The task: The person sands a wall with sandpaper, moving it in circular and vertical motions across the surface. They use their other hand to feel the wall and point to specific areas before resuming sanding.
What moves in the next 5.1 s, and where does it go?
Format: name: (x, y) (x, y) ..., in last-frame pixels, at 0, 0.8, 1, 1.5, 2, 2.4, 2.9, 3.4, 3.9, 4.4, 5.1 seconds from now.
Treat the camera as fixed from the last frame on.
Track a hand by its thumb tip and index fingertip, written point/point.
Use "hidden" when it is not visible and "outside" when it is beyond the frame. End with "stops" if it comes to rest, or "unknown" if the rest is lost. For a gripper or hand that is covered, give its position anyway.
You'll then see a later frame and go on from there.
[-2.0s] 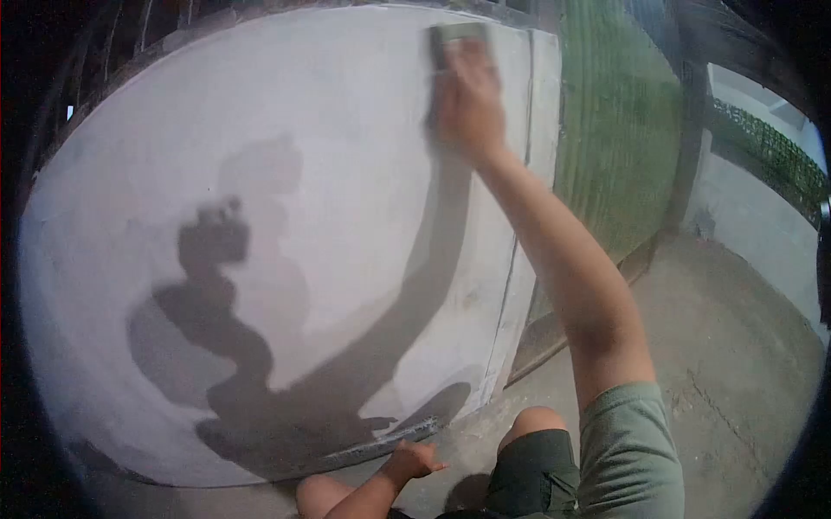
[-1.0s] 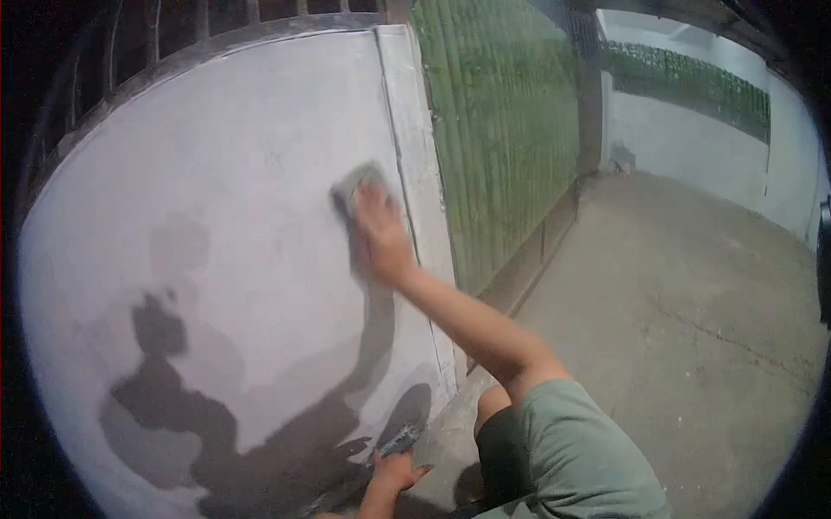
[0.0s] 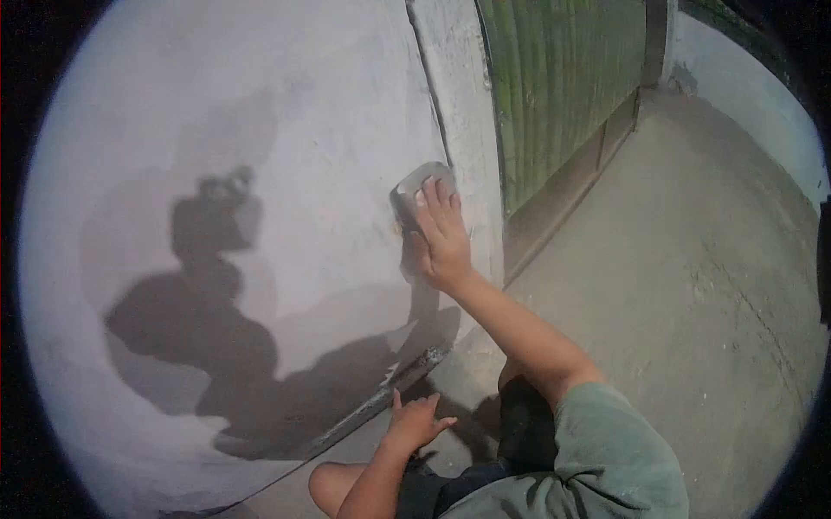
folded grey sandpaper sheet: (426, 196) (363, 244) (410, 163) (354, 255) (407, 201) (425, 207) (401, 220) (432, 197) (401, 209) (395, 212) (388, 233)
right hand: (413, 239)/(414, 198) (378, 270)/(362, 232) (385, 228)/(385, 182) (376, 268)/(360, 233) (402, 247)/(400, 209) (411, 249)/(412, 210) (406, 256)/(400, 218) (418, 237)/(424, 197) (405, 247)/(405, 206) (392, 259)/(385, 220) (395, 260)/(387, 225)

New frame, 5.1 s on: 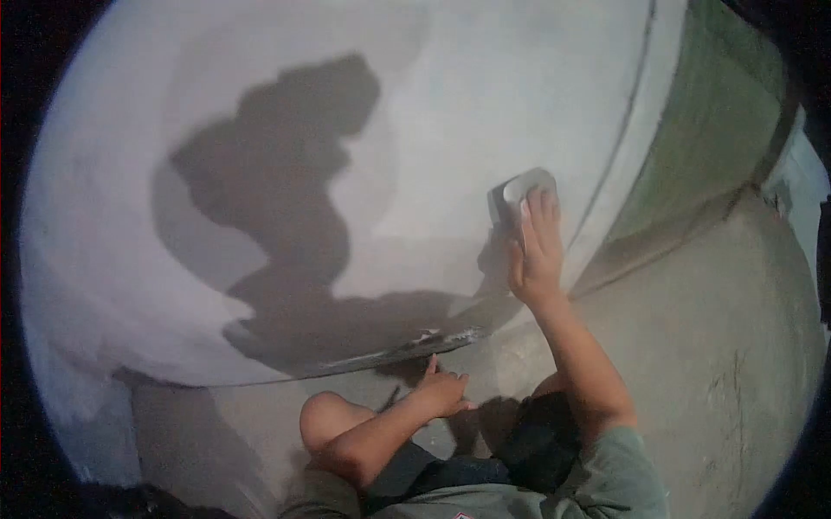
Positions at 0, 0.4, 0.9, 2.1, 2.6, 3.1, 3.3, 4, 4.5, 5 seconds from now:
folded grey sandpaper sheet: (526, 204) (537, 199) (570, 186) (562, 187) (537, 198) (566, 182) (550, 181) (590, 179) (562, 184) (583, 190)
right hand: (518, 232)/(530, 196) (528, 231)/(540, 192) (542, 226)/(555, 187) (535, 225)/(549, 187) (528, 232)/(542, 193) (538, 222)/(559, 185) (529, 223)/(545, 184) (552, 217)/(579, 179) (544, 218)/(564, 184) (559, 218)/(584, 184)

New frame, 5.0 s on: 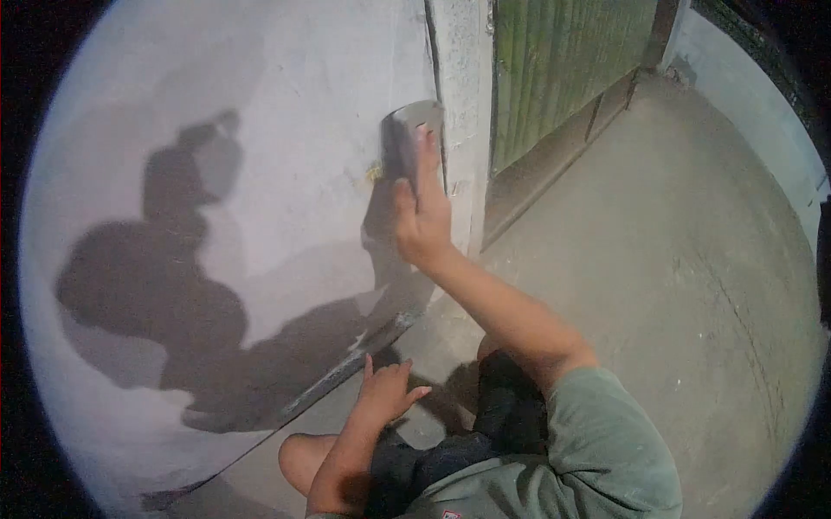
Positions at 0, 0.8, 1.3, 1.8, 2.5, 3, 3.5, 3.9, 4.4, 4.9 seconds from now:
folded grey sandpaper sheet: (415, 140) (415, 138) (381, 149) (379, 165) (334, 215) (324, 202) (315, 248) (311, 248) (313, 247) (336, 227)
left hand: (428, 390)/(406, 363) (426, 389)/(405, 362) (425, 387)/(405, 361) (427, 388)/(406, 365) (433, 395)/(414, 371) (432, 396)/(412, 376) (433, 398)/(414, 376) (428, 395)/(408, 373) (431, 396)/(414, 379) (437, 407)/(419, 382)
right hand: (400, 181)/(416, 134) (402, 179)/(419, 134) (383, 196)/(387, 148) (371, 216)/(366, 170) (352, 244)/(330, 212) (333, 252)/(307, 225) (342, 269)/(311, 248) (343, 268)/(308, 245) (337, 268)/(309, 250) (340, 251)/(317, 226)

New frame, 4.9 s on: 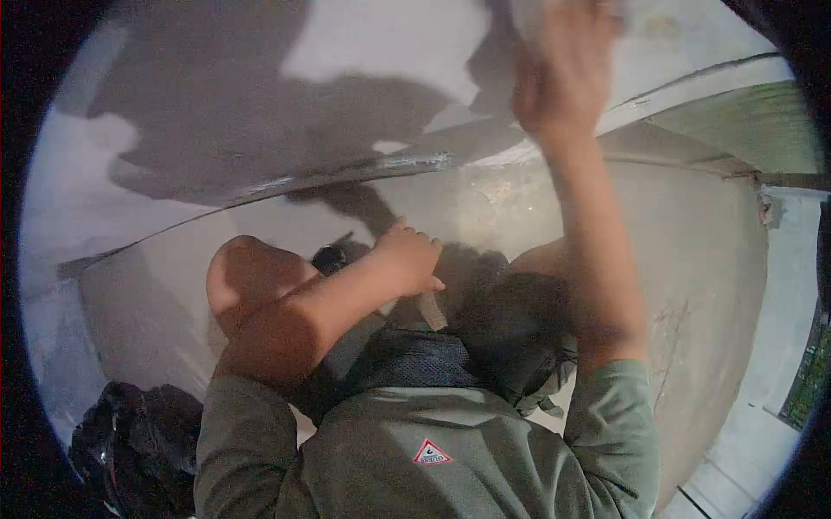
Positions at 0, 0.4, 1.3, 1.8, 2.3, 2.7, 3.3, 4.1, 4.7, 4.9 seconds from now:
folded grey sandpaper sheet: (552, 18) (545, 29) (541, 35) (602, 41) (668, 42) (583, 38) (654, 24) (737, 94) (736, 106) (695, 80)
right hand: (522, 45)/outside (512, 49)/outside (550, 43)/outside (591, 38)/(606, 4) (625, 45)/(640, 15) (574, 45)/outside (619, 45)/(661, 21) (776, 168)/(747, 69) (717, 120)/(718, 88) (650, 66)/(680, 48)

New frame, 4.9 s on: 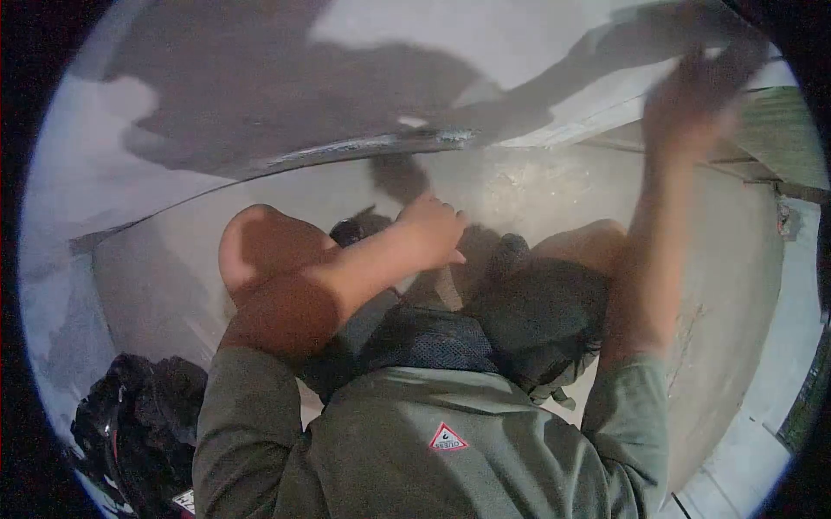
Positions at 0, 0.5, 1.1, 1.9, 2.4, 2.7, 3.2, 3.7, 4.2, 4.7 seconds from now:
folded grey sandpaper sheet: (727, 71) (661, 31) (672, 19) (684, 23) (633, 2) (695, 28) (710, 24) (695, 20) (669, 14) (712, 32)
right hand: (683, 53)/(712, 38) (630, 29)/(655, 5) (623, 29)/outside (640, 29)/(685, 4) (581, 15)/outside (638, 23)/(698, 3) (660, 23)/(707, 5) (637, 23)/outside (635, 25)/outside (673, 34)/(716, 10)

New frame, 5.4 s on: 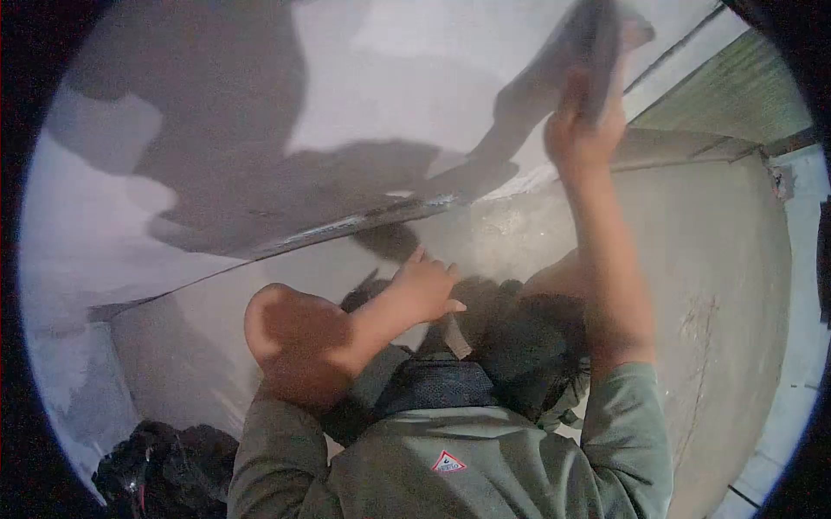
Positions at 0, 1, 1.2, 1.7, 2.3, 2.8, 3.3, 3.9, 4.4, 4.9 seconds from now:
folded grey sandpaper sheet: (609, 47) (573, 44) (565, 44) (558, 41) (621, 49) (583, 43) (634, 45) (565, 50) (623, 47) (504, 65)

